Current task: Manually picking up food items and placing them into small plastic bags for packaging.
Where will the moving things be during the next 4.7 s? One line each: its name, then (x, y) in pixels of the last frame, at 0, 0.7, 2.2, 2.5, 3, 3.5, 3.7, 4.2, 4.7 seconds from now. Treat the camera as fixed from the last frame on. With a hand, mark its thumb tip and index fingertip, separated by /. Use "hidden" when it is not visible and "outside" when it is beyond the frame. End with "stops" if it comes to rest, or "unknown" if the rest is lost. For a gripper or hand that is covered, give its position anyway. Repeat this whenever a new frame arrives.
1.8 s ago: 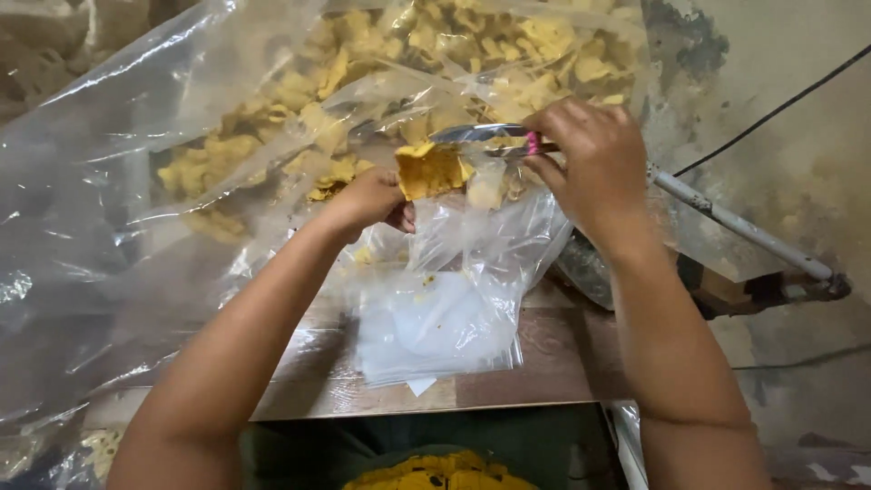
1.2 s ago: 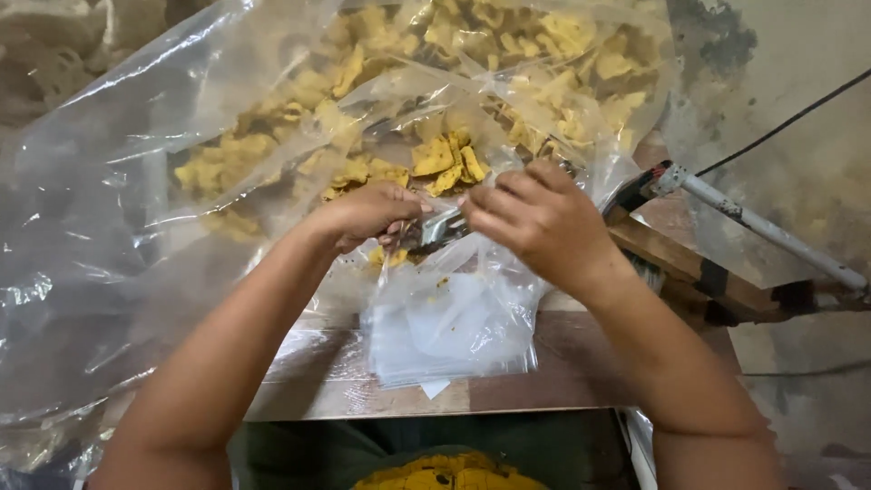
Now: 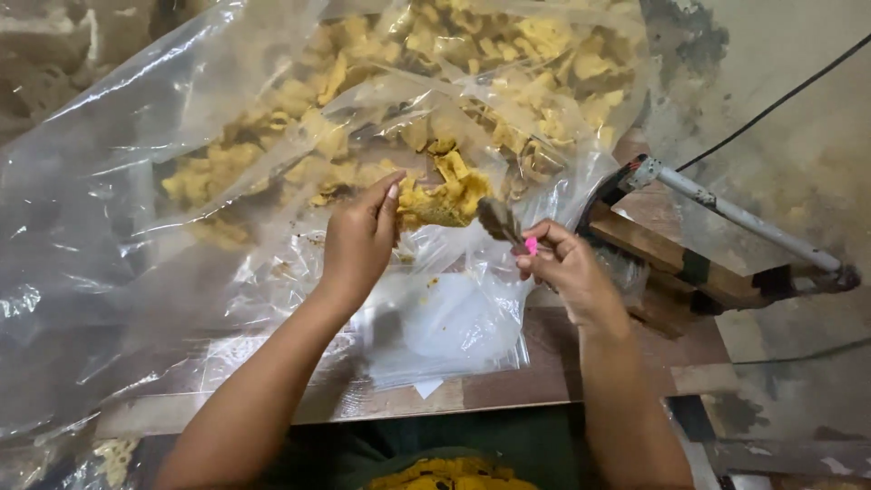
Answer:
metal tongs with pink band: (514, 234) (499, 280) (443, 196) (518, 247) (550, 330) (519, 301) (547, 292) (602, 323) (611, 362)
small clear plastic bag: (415, 220) (402, 234) (321, 260) (377, 258) (409, 257) (417, 262) (425, 254) (463, 265) (521, 316)
speckled yellow chip: (456, 197) (465, 217) (323, 259) (373, 256) hidden hidden hidden hidden hidden
large square yellow chip: hidden hidden hidden (447, 187) (480, 292) (468, 270) (464, 260) (466, 262) (522, 306)
left hand: (396, 196)/(405, 175) (437, 232)/(437, 202) (282, 256)/(300, 230) (355, 241)/(369, 213) (437, 266)/(442, 234) (467, 284)/(476, 262) (442, 254)/(449, 226) (427, 229)/(444, 200) (505, 257)/(520, 240)
right hand: (517, 261)/(523, 238) (504, 283)/(497, 289) (457, 218)/(462, 208) (523, 272)/(523, 254) (578, 348)/(574, 326) (542, 315)/(537, 300) (568, 317)/(565, 297) (613, 364)/(614, 322) (602, 388)/(630, 334)

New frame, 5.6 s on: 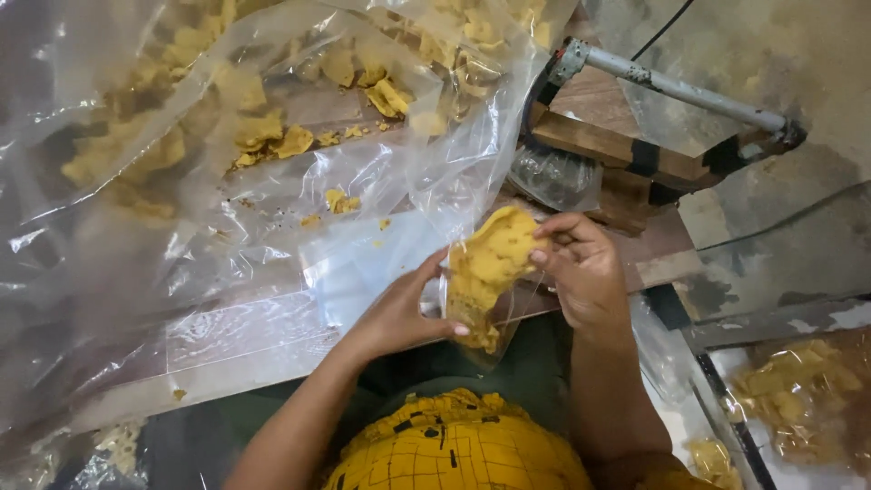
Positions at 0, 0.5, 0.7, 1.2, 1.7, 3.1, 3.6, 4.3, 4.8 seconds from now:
small clear plastic bag: (487, 283) (481, 282) (473, 315) (482, 270) (532, 231) (616, 160) (616, 184) (561, 258) (579, 347)
large square yellow chip: (501, 248) (485, 278) (479, 303) (482, 274) (535, 233) (621, 151) (601, 190) (568, 256) (578, 348)
left hand: (469, 340)/(452, 260) (476, 316)/(463, 260) (495, 313)/(494, 265) (477, 278)/(474, 241) (499, 170)/(512, 178) (599, 90)/(596, 93) (624, 150)/(623, 147) (518, 211)/(518, 214) (586, 355)/(575, 326)
right hand: (532, 251)/(544, 233) (496, 256)/(499, 251) (483, 269)/(492, 266) (525, 251)/(525, 244) (602, 198)/(589, 191) (700, 120)/(692, 126) (648, 143)/(661, 148) (592, 266)/(630, 232) (604, 374)/(610, 322)

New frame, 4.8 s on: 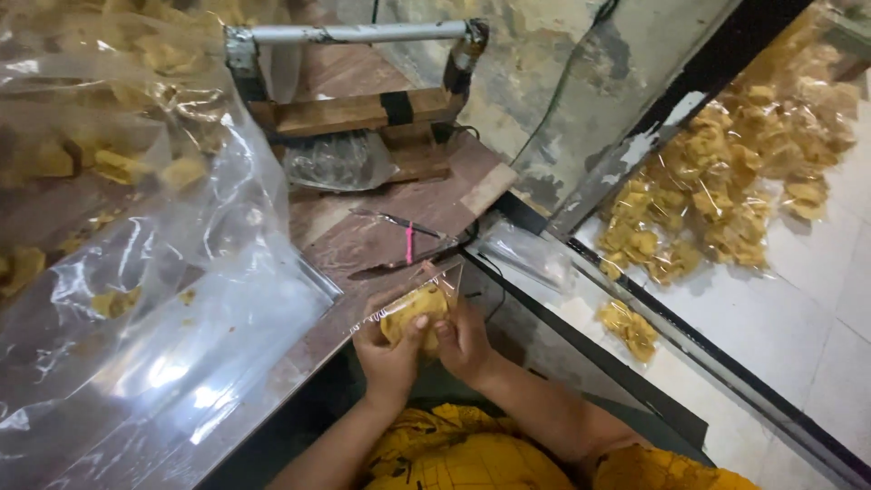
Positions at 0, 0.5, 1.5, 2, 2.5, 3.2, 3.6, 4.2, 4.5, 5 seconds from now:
small clear plastic bag: (412, 310) (473, 335) hidden hidden hidden hidden hidden hidden hidden hidden
small clear plastic bag: hidden hidden hidden hidden (222, 338) (222, 338) (222, 338) (237, 349) (234, 353) (244, 350)
large square yellow chip: (412, 312) (468, 319) hidden hidden hidden hidden hidden hidden hidden hidden
left hand: (422, 314)/(405, 292) (443, 307)/(420, 275) (247, 380)/(226, 362) (250, 374)/(243, 359) (241, 374)/(234, 360) (233, 381)/(229, 373) (231, 380)/(226, 376) (227, 388)/(218, 390) (206, 406)/(211, 397) (197, 396)/(220, 404)
right hand: (438, 324)/(430, 271) (476, 326)/(460, 283) (273, 353)/(258, 322) (278, 342)/(281, 328) (290, 336)/(270, 337) (264, 343)/(259, 341) (275, 341)/(269, 330) (275, 337)/(283, 336) (284, 323)/(292, 326) (288, 322)/(295, 324)

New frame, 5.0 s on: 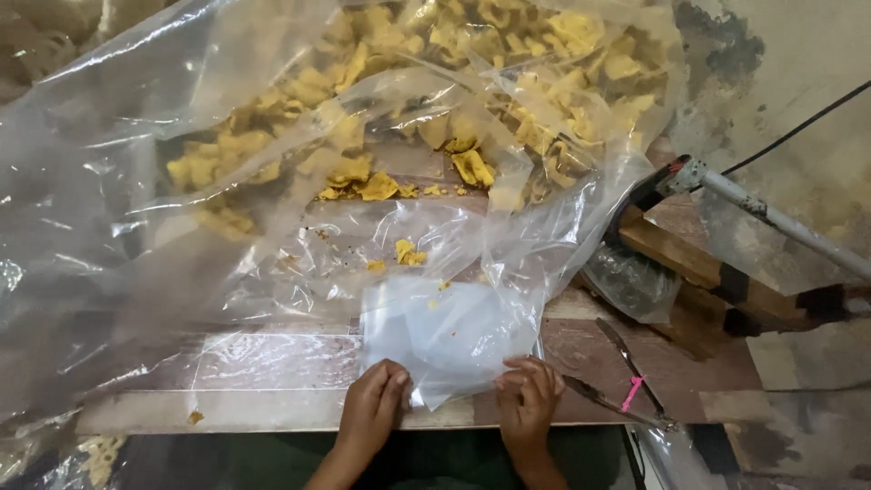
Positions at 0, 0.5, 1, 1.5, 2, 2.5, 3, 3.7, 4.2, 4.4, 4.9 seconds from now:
metal tongs with pink band: (626, 387) (626, 387) (626, 387) (626, 387) (626, 387) (626, 387) (626, 387) (634, 378) (447, 234) (433, 197) (405, 196)
small clear plastic bag: (455, 370) (452, 397) (443, 364) (409, 394) (428, 416) (462, 409) (460, 381) (279, 314) (312, 294) (311, 290) (323, 279)
left hand: (400, 374)/(402, 392) (396, 377)/(404, 390) (373, 365)/(380, 378) (412, 403)/(395, 430) (423, 406)/(420, 423) (472, 428)/(455, 403) (431, 379)/(454, 351) (261, 344)/(276, 311) (311, 306)/(321, 281) (306, 303)/(313, 279) (331, 304)/(340, 279)
right hand: (500, 380)/(499, 384) (504, 383)/(508, 391) (496, 343)/(507, 342) (390, 451)/(415, 426) (411, 447)/(435, 427) (458, 372)/(463, 365) (515, 385)/(525, 346) (605, 404)/(643, 344) (456, 258)/(466, 199) (436, 208)/(452, 216) (407, 212)/(427, 209)

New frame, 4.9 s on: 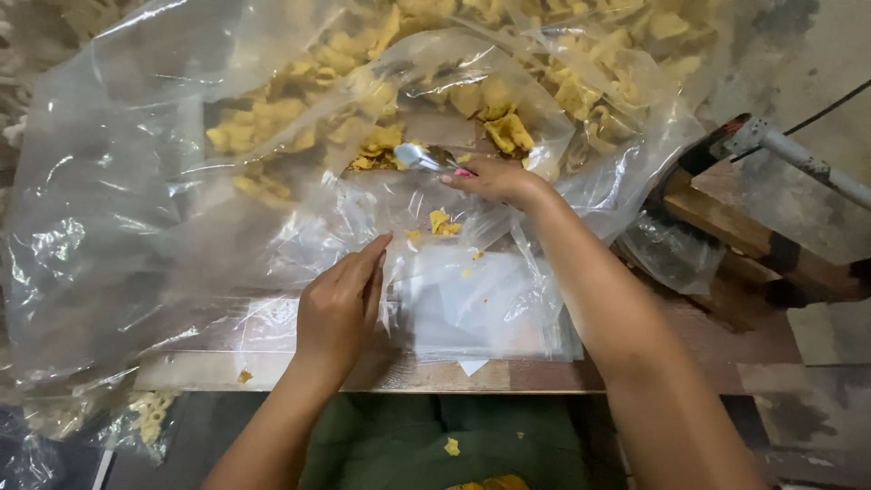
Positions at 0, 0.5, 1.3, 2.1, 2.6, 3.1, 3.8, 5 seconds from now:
metal tongs with pink band: (438, 162) (444, 165) (586, 192) (538, 186) (547, 132) (524, 145) (546, 192) (522, 213)
small clear plastic bag: (370, 238) (378, 232) (473, 277) (488, 271) (441, 232) (439, 224) (480, 222) (485, 219)
flat square yellow chip: (409, 159) (409, 159) (538, 245) (521, 227) (501, 264) stops
folded yellow chip: (508, 133) (508, 133) (508, 133) (508, 133) (496, 137) (484, 141) stops
left hand: (378, 263)/(387, 238) (393, 260)/(402, 238) (452, 219)/(456, 188) (468, 206)/(476, 177) (420, 187)/(427, 152) (422, 200)/(427, 168) (475, 215)/(477, 168) (472, 203)/(476, 164)
right hand: (443, 177)/(460, 176) (452, 177)/(460, 165) (632, 198)/(638, 190) (591, 177)/(580, 156) (575, 159)/(574, 132) (559, 150)/(552, 148) (592, 204)/(600, 193) (601, 207)/(560, 177)

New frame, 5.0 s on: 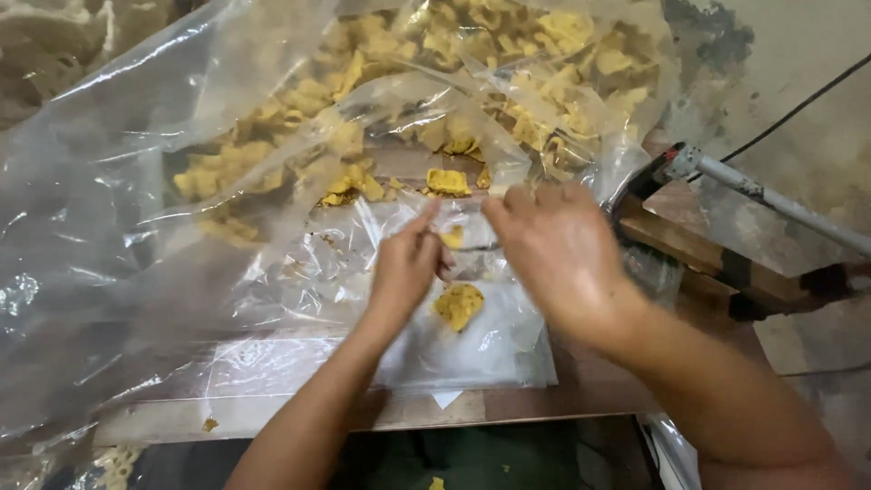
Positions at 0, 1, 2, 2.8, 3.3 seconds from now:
metal tongs with pink band: (476, 246) (532, 206) (472, 178) (492, 230) (463, 246)
small clear plastic bag: (446, 252) (411, 244) (392, 227) (417, 239) (408, 234)
flat square yellow chip: (459, 305) (470, 200) (390, 217) (400, 228) (407, 236)
folded yellow chip: (448, 181) (448, 181) (447, 175) (418, 229) (411, 219)
left hand: (432, 237)/(436, 200) (386, 216)/(391, 189) (354, 227)/(361, 192) (393, 219)/(407, 193) (373, 214)/(381, 185)
right hand: (551, 237)/(509, 211) (562, 239)/(556, 210) (492, 178)/(488, 180) (468, 233)/(474, 236) (506, 218)/(474, 211)

